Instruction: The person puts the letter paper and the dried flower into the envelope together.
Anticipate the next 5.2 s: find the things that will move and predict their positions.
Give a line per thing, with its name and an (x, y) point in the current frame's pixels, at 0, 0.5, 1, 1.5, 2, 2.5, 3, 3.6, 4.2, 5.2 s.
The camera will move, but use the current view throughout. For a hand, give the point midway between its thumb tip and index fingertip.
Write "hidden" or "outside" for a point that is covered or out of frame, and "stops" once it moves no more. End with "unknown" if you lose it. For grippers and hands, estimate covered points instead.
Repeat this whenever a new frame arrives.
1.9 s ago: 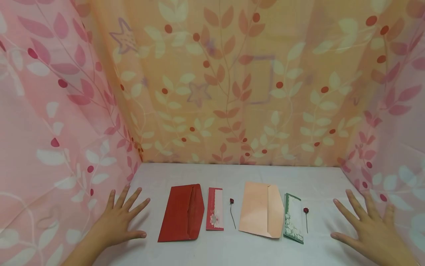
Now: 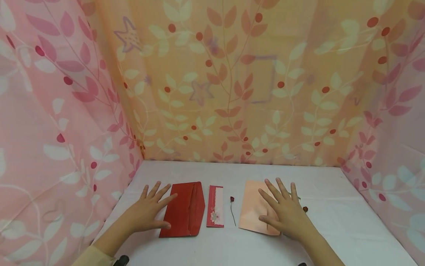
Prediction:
left hand: (172, 212) (180, 212) (185, 211) (187, 211) (189, 213) (189, 214) (189, 213) (189, 216) (185, 214) (184, 213)

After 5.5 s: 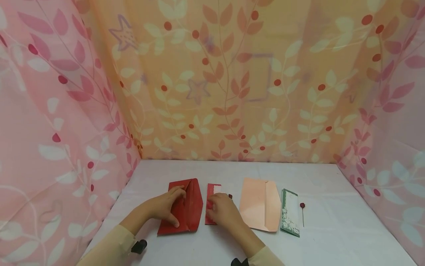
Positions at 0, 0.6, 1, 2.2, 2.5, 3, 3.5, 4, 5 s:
folded red-bordered letter paper: (212, 202) (212, 202) (212, 202) (214, 205) (214, 202) (217, 203) (215, 205) (212, 201) (201, 200)
right hand: (207, 207) (216, 208) (217, 212) (218, 217) (218, 216) (218, 215) (218, 212) (218, 209) (209, 207)

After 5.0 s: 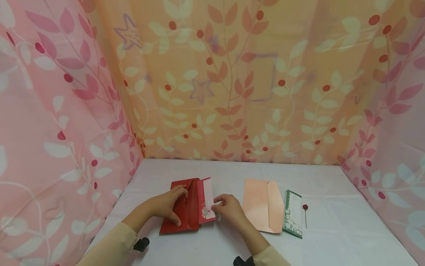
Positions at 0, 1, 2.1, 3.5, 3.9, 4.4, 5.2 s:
folded red-bordered letter paper: (206, 200) (200, 200) (194, 200) (190, 202) stops
right hand: (212, 207) (205, 206) (197, 206) (192, 197) (188, 199) stops

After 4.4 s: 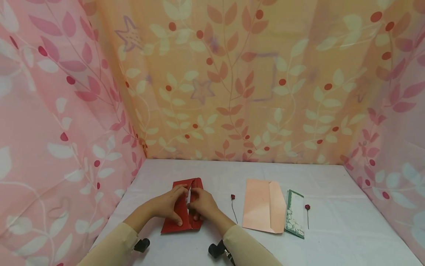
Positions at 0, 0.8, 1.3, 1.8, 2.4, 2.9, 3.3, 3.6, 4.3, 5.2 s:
right hand: (188, 199) (189, 200) (194, 198) (200, 198) (211, 198) (220, 199) (227, 204) (231, 207) (231, 209) (236, 209)

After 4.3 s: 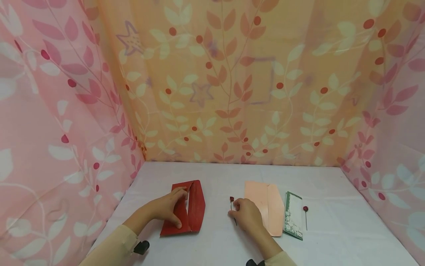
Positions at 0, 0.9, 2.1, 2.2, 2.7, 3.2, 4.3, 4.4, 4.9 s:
dried red flower with thin stem: (231, 209) (235, 208) (218, 198) (215, 197) (201, 197) (195, 196) (190, 195) stops
right hand: (231, 211) (235, 211) (218, 199) (215, 198) (202, 198) (195, 199) (188, 203) stops

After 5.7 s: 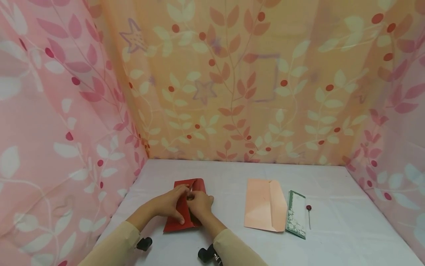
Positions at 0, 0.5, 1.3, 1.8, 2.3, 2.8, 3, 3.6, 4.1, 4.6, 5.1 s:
left hand: (187, 209) (187, 210) (189, 210) (189, 212) (191, 209) (197, 203) (204, 202) (228, 208) (242, 212) (255, 212) (265, 210)
right hand: (184, 200) (184, 202) (197, 199) (203, 199) (213, 198) (225, 201) (232, 202) (249, 205) (262, 207) (275, 209) (280, 211)

